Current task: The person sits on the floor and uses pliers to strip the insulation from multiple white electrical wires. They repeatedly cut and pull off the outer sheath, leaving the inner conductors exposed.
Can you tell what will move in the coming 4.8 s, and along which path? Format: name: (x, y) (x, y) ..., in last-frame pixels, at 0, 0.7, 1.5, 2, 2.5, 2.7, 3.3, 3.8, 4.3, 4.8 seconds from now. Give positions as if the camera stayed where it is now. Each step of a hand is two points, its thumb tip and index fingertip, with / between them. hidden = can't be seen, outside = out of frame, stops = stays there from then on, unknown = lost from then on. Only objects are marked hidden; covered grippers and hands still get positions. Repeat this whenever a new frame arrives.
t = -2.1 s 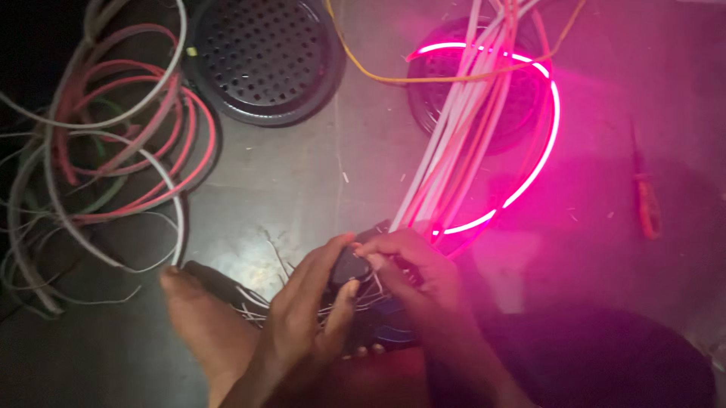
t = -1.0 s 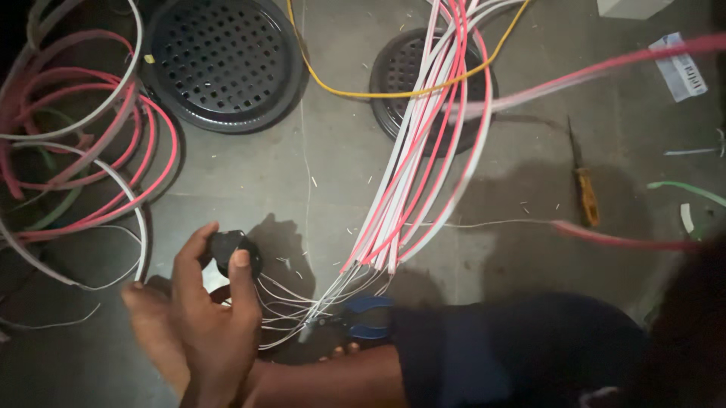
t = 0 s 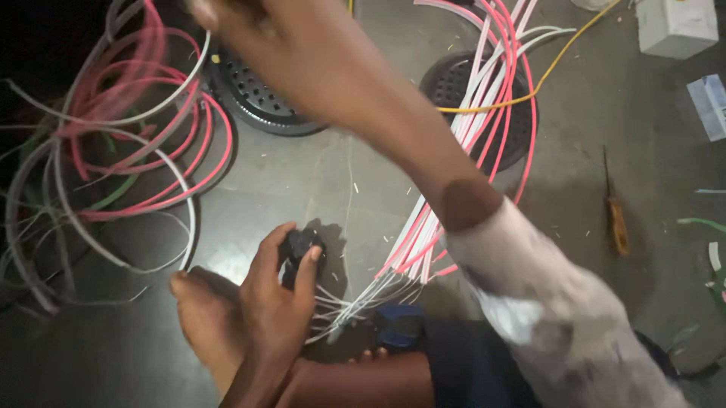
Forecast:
black power adapter: (302, 249) (330, 213) stops
blue-handled pliers: (391, 324) (391, 324) (353, 333) (362, 303) (338, 328) (357, 304) (362, 293) (354, 306) (351, 303) (344, 301)
pink LED strip with white lead: (476, 171) (476, 171) (446, 195) (450, 182) (450, 183) (451, 179) (455, 181) (454, 184) (447, 180) (443, 180)
left hand: (314, 253)/(289, 226) (314, 247)/(291, 219) (295, 301)/(292, 282) (269, 263)/(279, 245) (258, 255)/(256, 243) (271, 264)/(268, 256) (321, 291)/(326, 302) (312, 280)/(319, 286) (317, 284)/(320, 293) (316, 287)/(319, 297)
right hand: (231, 45)/(234, 35) (374, 276)/(373, 266) (374, 336)/(363, 316) (349, 328)/(350, 304) (310, 346)/(315, 344) (334, 320)/(333, 320) (342, 307)/(344, 313) (362, 337)/(351, 310) (377, 342)/(362, 290) (377, 337)/(359, 289)

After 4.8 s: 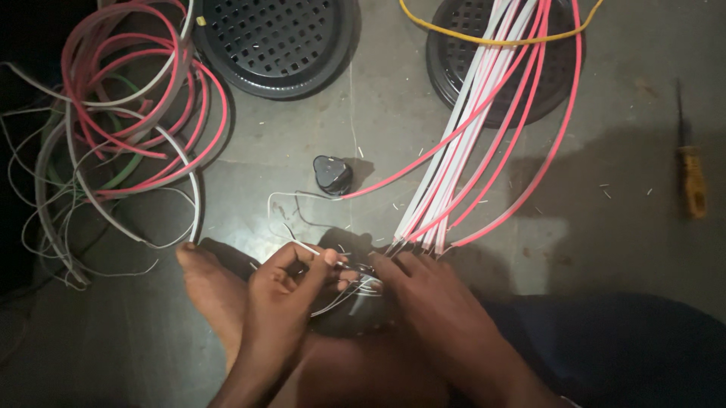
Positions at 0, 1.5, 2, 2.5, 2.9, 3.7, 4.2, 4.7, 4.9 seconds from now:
blue-handled pliers: (363, 270) (383, 273) (401, 251) (392, 244) (359, 265) (358, 266) (367, 273) (392, 239) (364, 248)
left hand: (329, 256)/(333, 266) (358, 286)/(349, 279) (354, 288)/(338, 245) (336, 264)/(337, 243) (330, 259)/(323, 251) (331, 266)/(325, 260) (345, 278)/(326, 269) (319, 260)/(325, 250) (324, 259)/(320, 257)
right hand: (397, 307)/(377, 257) (367, 290)/(375, 270) (386, 269)/(390, 252) (375, 259)/(380, 258) (362, 287)/(373, 285) (358, 284)/(359, 274) (364, 286)/(374, 286) (381, 259)/(389, 249) (388, 291)/(373, 231)

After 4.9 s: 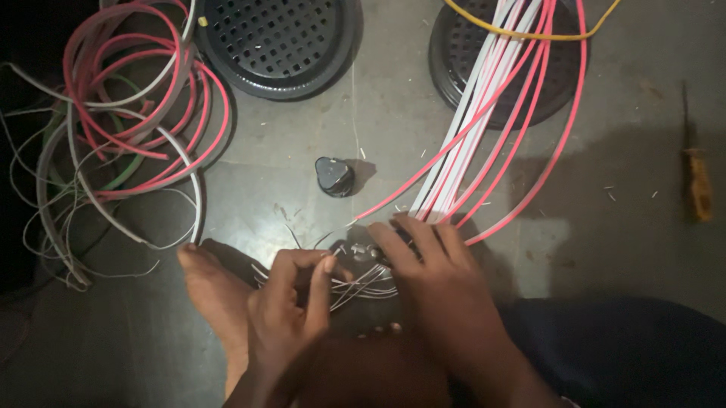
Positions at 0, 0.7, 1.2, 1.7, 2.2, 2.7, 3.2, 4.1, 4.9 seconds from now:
black power adapter: (335, 177) (335, 177) (335, 177) (335, 177) (335, 177) (335, 177) (355, 193) (363, 222) (361, 232)
blue-handled pliers: (370, 252) (369, 254) (367, 266) (471, 258) stops
pink LED strip with white lead: (463, 135) (463, 137) (463, 136) (474, 128) (482, 127) (480, 123) (494, 107) stops
left hand: (329, 262)/(326, 260) (340, 270)/(338, 262) (351, 273)/(333, 278) (327, 258)/(328, 249) (350, 260)/(351, 250) (357, 253)/(359, 243) (363, 213)/(343, 163) (369, 242)/(353, 191) (367, 256)/(354, 202)
right hand: (393, 294)/(378, 233) (389, 297)/(373, 235) (377, 286)/(384, 270) (370, 280)/(375, 254) (373, 269)/(371, 257) (385, 247)/(377, 245) (402, 212)/(393, 214) (394, 225)/(391, 221) (395, 231)/(388, 198)

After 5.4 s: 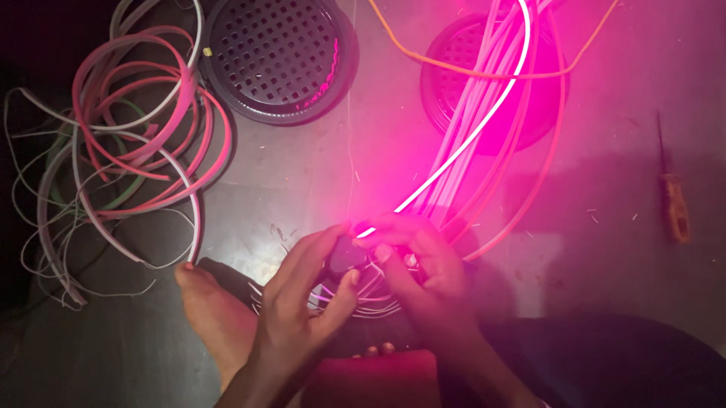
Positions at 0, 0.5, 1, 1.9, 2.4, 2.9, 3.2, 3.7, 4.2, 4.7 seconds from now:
black power adapter: (346, 256) (341, 254) (257, 253) (261, 239) (310, 213) (320, 204) stops
blue-handled pliers: (452, 278) (452, 278) (452, 278) (452, 278) (414, 282) (453, 266) (475, 242) (401, 305) (435, 264) (390, 298)
pink LED strip with white lead: (472, 137) (473, 133) (436, 177) (119, 37) (212, 85) stops
white LED strip with white lead: hidden hidden (455, 131) (455, 131) (455, 131) (456, 140) (457, 143) (456, 146) (450, 143) (451, 139)
left hand: (352, 276)/(339, 225) (349, 275)/(335, 225) (269, 258)/(236, 231) (277, 252)/(245, 224) (325, 217)/(293, 185) (374, 294)/(360, 280) (376, 288)/(366, 272) (357, 240)/(353, 232) (385, 316)/(385, 319) (336, 262)/(344, 263)
right hand: (381, 253)/(372, 230) (380, 253)/(363, 235) (449, 181)/(443, 168) (200, 102)/(177, 67) (428, 299)/(425, 264) (440, 279)/(441, 270) (460, 240)/(460, 229) (373, 313)/(360, 314) (408, 265)/(386, 278) (360, 311)/(353, 311)

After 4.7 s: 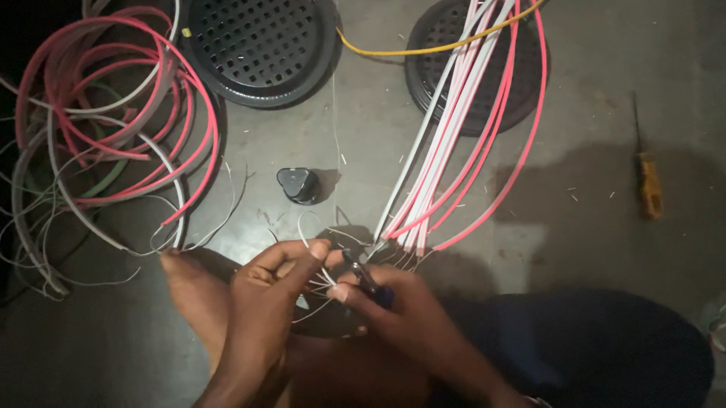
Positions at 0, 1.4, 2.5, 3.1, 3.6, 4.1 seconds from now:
blue-handled pliers: (369, 282) (361, 271) (385, 257) (364, 270) (359, 273) (401, 252)
white LED strip with white lead: (427, 122) (411, 129) (404, 131) (414, 130) (413, 129) (395, 118)
left hand: (316, 250)/(326, 251) (308, 258)/(320, 265) (333, 294)/(325, 279) (338, 281)/(335, 265) (338, 283)/(336, 267) (320, 258)/(333, 250)
right hand: (342, 297)/(335, 298) (353, 293)/(363, 278) (373, 264)/(383, 255) (370, 287)/(370, 275) (364, 299)/(371, 287) (374, 262)/(371, 270)

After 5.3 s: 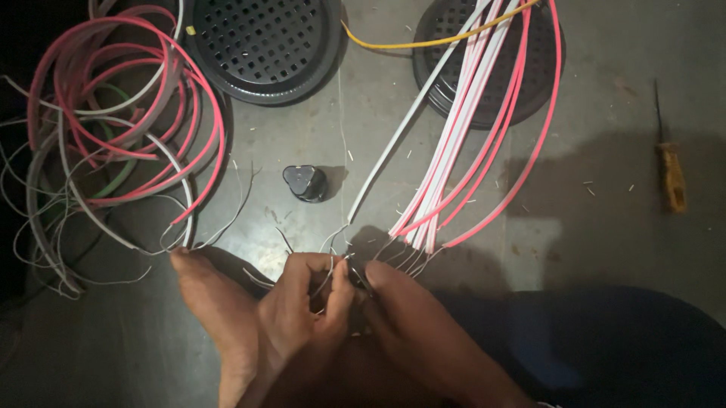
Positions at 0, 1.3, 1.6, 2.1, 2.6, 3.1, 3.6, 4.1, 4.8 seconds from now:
blue-handled pliers: (357, 278) (451, 211) (445, 225) (380, 274) (426, 227) (384, 278) (395, 271) (359, 279) (392, 267)
pink LED strip with white lead: (447, 125) (447, 125) (448, 120) (436, 123) (439, 124) (439, 120) (437, 121) stops
left hand: (345, 270)/(332, 271) (336, 271)/(319, 250) (360, 272)/(350, 262) (333, 228)/(342, 232) (366, 292)/(375, 299) (343, 256)/(355, 250) (331, 258)/(339, 263) (324, 250)/(331, 253) (332, 257)/(341, 260)
right hand: (366, 298)/(363, 291) (430, 217)/(421, 208) (418, 229)/(412, 232) (349, 298)/(350, 296) (394, 242)/(390, 247) (353, 300)/(355, 298) (376, 281)/(372, 272) (363, 300)/(354, 269) (364, 276)/(357, 278)

